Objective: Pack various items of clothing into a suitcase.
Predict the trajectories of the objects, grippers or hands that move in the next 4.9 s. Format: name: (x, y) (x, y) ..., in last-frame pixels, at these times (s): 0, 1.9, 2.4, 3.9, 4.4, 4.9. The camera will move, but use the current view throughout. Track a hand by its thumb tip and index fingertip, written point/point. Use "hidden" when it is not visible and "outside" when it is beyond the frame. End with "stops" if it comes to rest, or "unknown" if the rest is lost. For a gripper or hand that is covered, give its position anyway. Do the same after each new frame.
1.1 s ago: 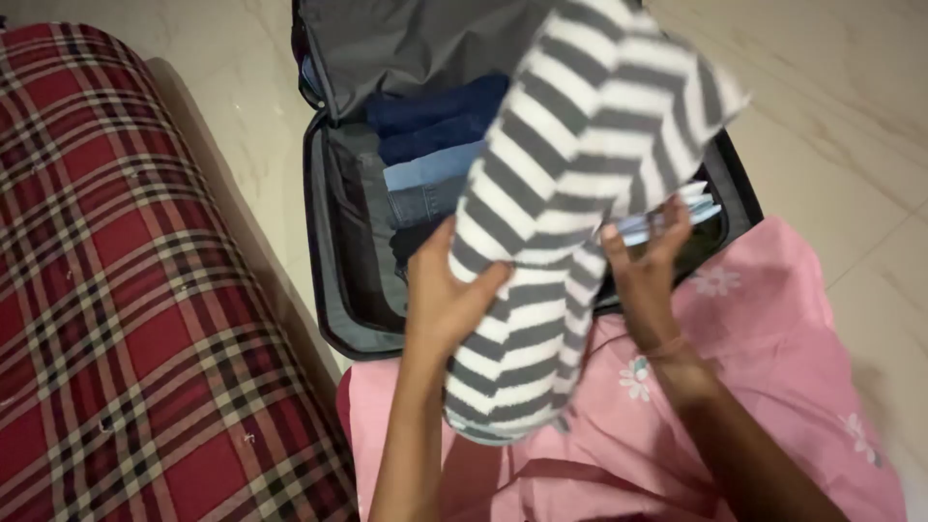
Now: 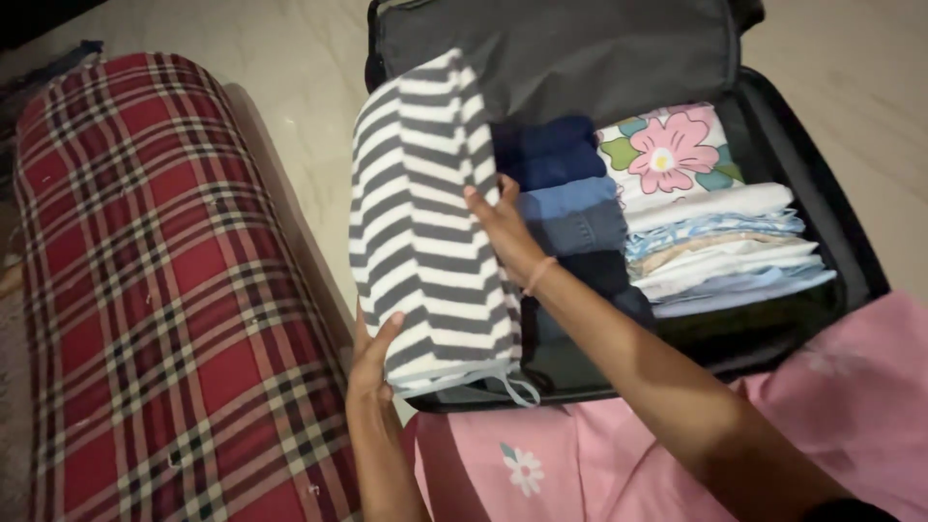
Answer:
grey and white striped towel: (432, 239) (405, 277) (404, 280) (399, 276) (407, 272) (408, 262)
left hand: (404, 316)/(372, 289) (453, 320)/(449, 289) (461, 344)/(454, 313) (438, 238)/(430, 212) (429, 245)/(361, 224) (423, 255)/(386, 213)
right hand: (467, 189)/(488, 176) (471, 278)/(462, 243) stops

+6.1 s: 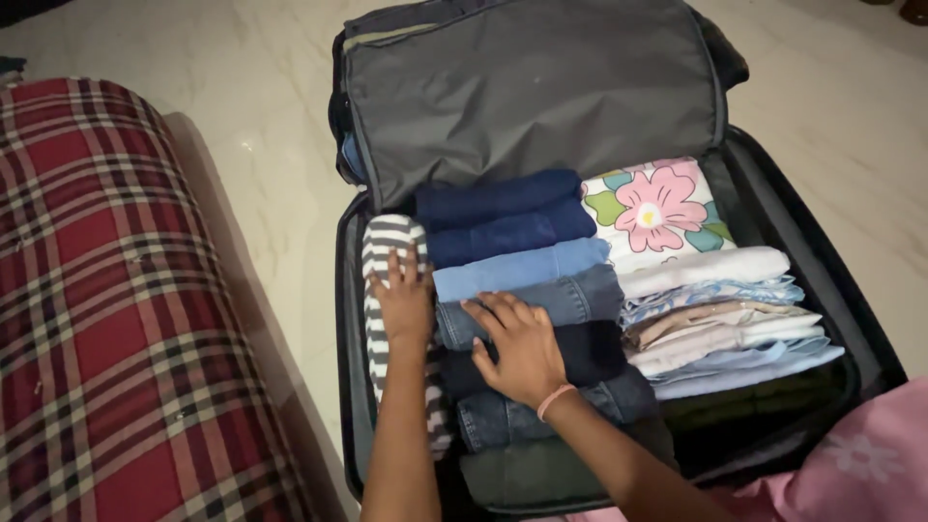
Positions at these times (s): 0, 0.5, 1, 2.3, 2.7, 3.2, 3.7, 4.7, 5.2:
grey fabric suitcase divider flap: (534, 94) (534, 94) (534, 94) (534, 94) (534, 94) (534, 94) (534, 94) (563, 99) (542, 183)
left hand: (423, 285)/(424, 260) (430, 393)/(407, 325) (427, 290)/(392, 253) (417, 343)/(423, 304) (469, 299)/(455, 278) (527, 298)/(498, 267) (522, 284)/(488, 256) (412, 197)/(399, 179) (372, 351)/(380, 323)
right hand: (476, 342)/(467, 300) (476, 345)/(468, 303) (477, 341)/(469, 301) (474, 335)/(467, 292) (485, 329)/(478, 291) (535, 300)/(534, 268) (534, 299)/(530, 267) (539, 304)/(535, 268) (545, 306)/(543, 276)

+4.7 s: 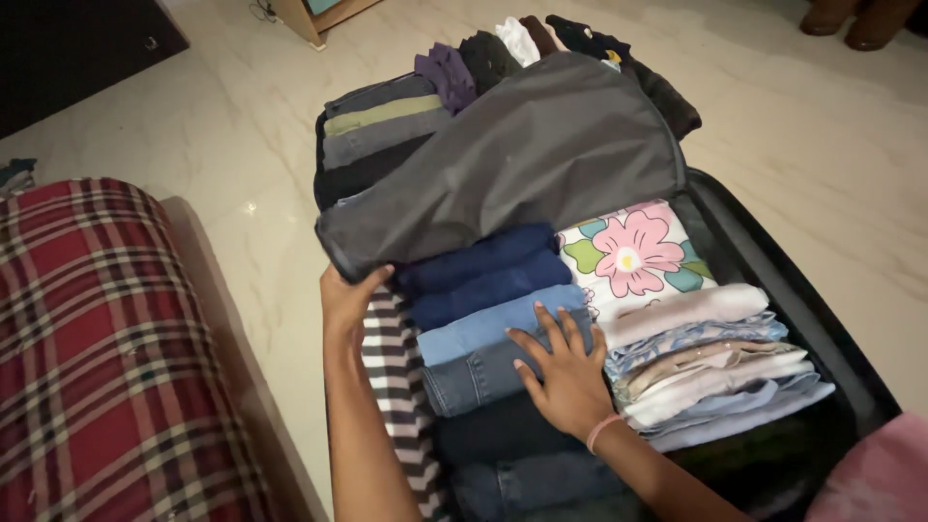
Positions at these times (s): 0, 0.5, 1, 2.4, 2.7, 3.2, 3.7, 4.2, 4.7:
grey fabric suitcase divider flap: (522, 167) (512, 244) (513, 247) (597, 345) (582, 343) (581, 328) stops
left hand: (387, 271)/(374, 254) (360, 427)/(367, 397) (445, 295)/(392, 273) (555, 486)/(560, 444) (589, 492)/(558, 431) (579, 356)/(527, 315) (554, 356)/(520, 319) stops
right hand: (519, 367)/(512, 331) (526, 368)/(522, 337) (529, 369)/(523, 337) (801, 340)/(802, 321) (778, 347)/(764, 329) (731, 331)/(730, 304) (556, 349)/(545, 312) (670, 197)/(667, 176) (677, 169)/(669, 160)

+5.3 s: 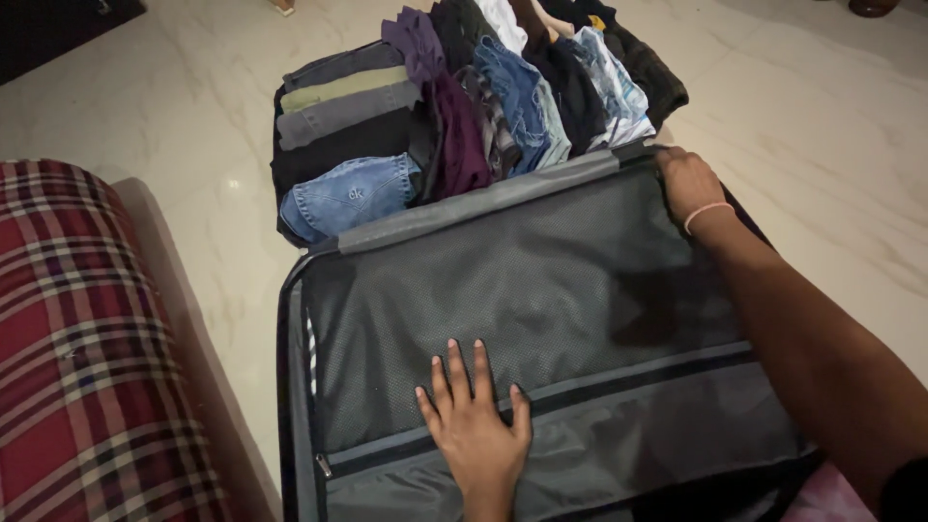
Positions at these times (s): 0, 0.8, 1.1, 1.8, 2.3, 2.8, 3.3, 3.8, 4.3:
left hand: (510, 386)/(473, 341) (512, 384)/(475, 339) (512, 384)/(476, 339) (507, 376)/(476, 335) (541, 401)/(486, 353) (545, 405)/(492, 357) (544, 405)/(493, 358) (540, 402)/(492, 356) (598, 504)/(561, 403)
right hand: (669, 173)/(663, 168) (677, 186)/(674, 183) (686, 210)/(689, 207) (718, 286)/(717, 283) (728, 317)/(729, 315) (726, 350)/(724, 347) (739, 359)/(751, 369) (689, 443)/(692, 445) (659, 486)/(663, 491)

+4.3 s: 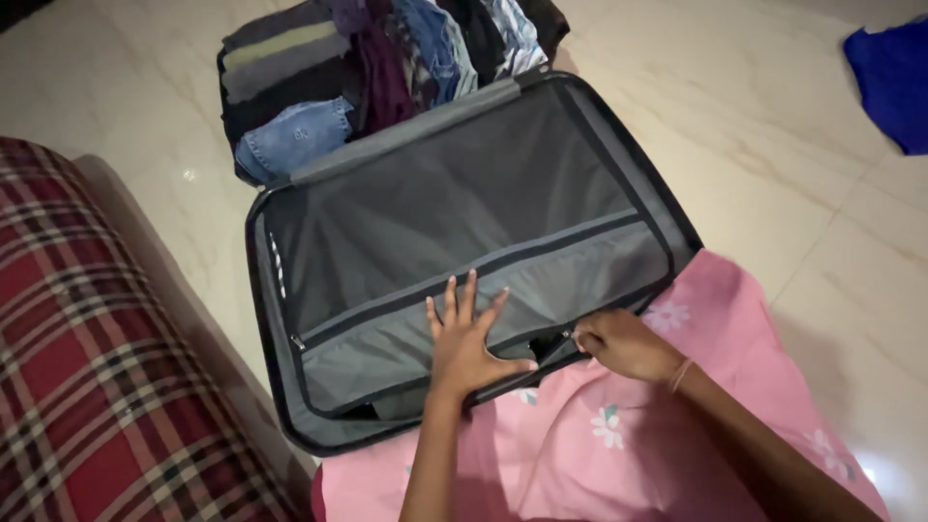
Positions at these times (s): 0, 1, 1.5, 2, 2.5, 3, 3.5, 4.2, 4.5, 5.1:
left hand: (530, 358)/(497, 284) (513, 354)/(509, 311) (505, 352)/(509, 325) (474, 366)/(474, 325) (449, 376)/(436, 327) (427, 387)/(434, 366) (433, 379)/(425, 380) (424, 379)/(410, 388) (416, 382)/(402, 394) (348, 360)/(314, 357)
right hand: (582, 342)/(587, 348) (547, 354)/(545, 358) (537, 362)/(534, 366) (516, 366)/(513, 371) (497, 373)/(490, 379) (443, 386)/(445, 393) (444, 377)/(445, 356) (449, 388)/(455, 365) stops

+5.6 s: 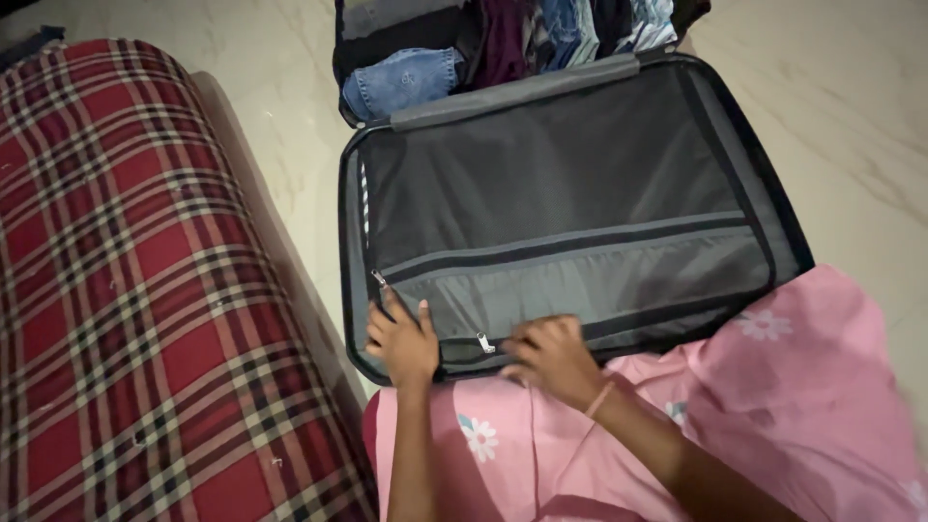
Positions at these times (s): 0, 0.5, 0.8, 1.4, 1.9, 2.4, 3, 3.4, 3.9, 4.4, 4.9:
black hard-shell suitcase: (544, 162) (553, 154) (572, 142) (594, 143) stops
grey fabric suitcase divider flap: (558, 206) (574, 200) (601, 176) (640, 170) (637, 182) stops
left hand: (424, 304)/(384, 290) (451, 297)/(411, 282) (516, 294)/(479, 274) (590, 311)/(547, 284) (544, 308)/(528, 273) (545, 298)/(529, 274) (539, 297)/(527, 276) (613, 325)/(562, 264) (639, 339)/(644, 292) (628, 339)/(641, 273) (561, 354)/(590, 290)
right hand: (513, 364)/(513, 339) (528, 365)/(528, 344) (598, 340)/(599, 307) (640, 333)/(646, 309) (651, 333)/(655, 300) (672, 320)/(665, 312) (664, 333)/(657, 328) (660, 335)/(662, 333) (651, 332)/(660, 332) (654, 340)/(664, 344) (594, 358)/(604, 365)

